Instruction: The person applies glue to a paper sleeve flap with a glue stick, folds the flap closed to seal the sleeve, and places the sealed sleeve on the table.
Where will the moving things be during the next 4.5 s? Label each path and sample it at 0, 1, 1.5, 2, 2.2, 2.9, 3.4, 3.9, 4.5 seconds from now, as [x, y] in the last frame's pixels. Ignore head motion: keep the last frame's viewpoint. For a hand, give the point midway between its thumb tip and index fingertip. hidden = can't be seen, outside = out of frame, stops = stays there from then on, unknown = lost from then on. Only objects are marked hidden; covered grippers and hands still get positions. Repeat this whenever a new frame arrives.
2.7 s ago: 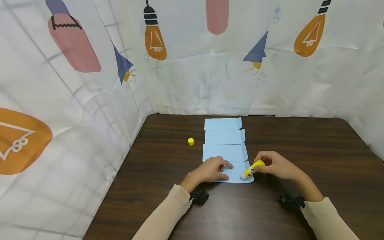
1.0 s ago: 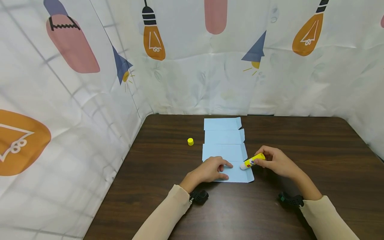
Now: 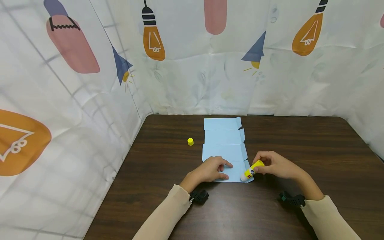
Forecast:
yellow glue stick: [252, 171] [251, 173] [252, 164] [253, 161] [253, 163] [251, 170] [252, 162] [251, 158] [251, 165]
right hand: [251, 170] [250, 172] [251, 164] [251, 162] [251, 164] [250, 170] [250, 162] [250, 159] [249, 165]

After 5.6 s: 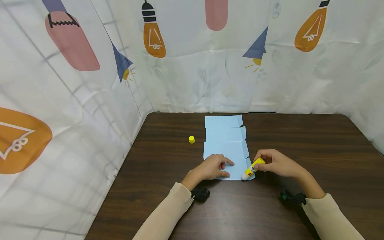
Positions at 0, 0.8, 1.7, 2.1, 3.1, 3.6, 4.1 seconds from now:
yellow glue stick: [253, 169] [253, 158] [252, 157] [252, 157] [254, 167] [253, 159] [252, 157]
right hand: [251, 168] [251, 159] [250, 157] [250, 158] [252, 166] [251, 160] [250, 159]

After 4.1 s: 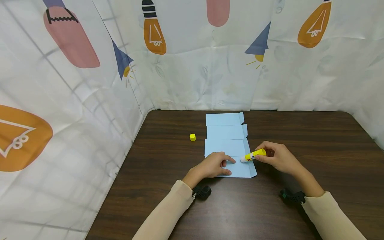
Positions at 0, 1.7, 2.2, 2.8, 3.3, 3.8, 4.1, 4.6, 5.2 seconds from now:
yellow glue stick: [253, 155] [256, 158] [255, 155] [253, 160] [256, 165] [257, 158] stops
right hand: [252, 157] [254, 159] [253, 157] [252, 162] [255, 165] [255, 159] stops

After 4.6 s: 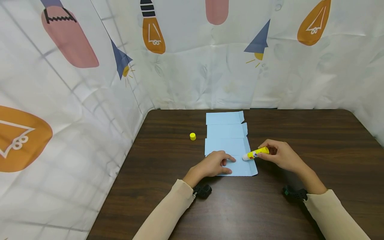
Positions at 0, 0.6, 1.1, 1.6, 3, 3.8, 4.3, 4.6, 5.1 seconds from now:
yellow glue stick: [256, 154] [256, 155] [256, 160] [257, 163] [256, 161] [256, 156] [256, 155] [256, 156] [257, 162]
right hand: [254, 154] [255, 155] [257, 161] [257, 163] [257, 161] [258, 157] [258, 156] [258, 157] [258, 162]

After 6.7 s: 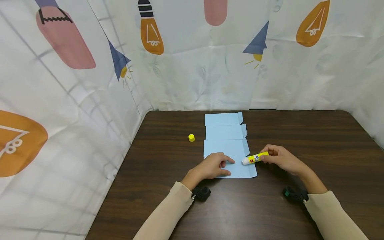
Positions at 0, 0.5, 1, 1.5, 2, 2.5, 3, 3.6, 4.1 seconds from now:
yellow glue stick: [255, 158] [255, 156] [256, 163] [256, 166] [256, 163] [255, 157] stops

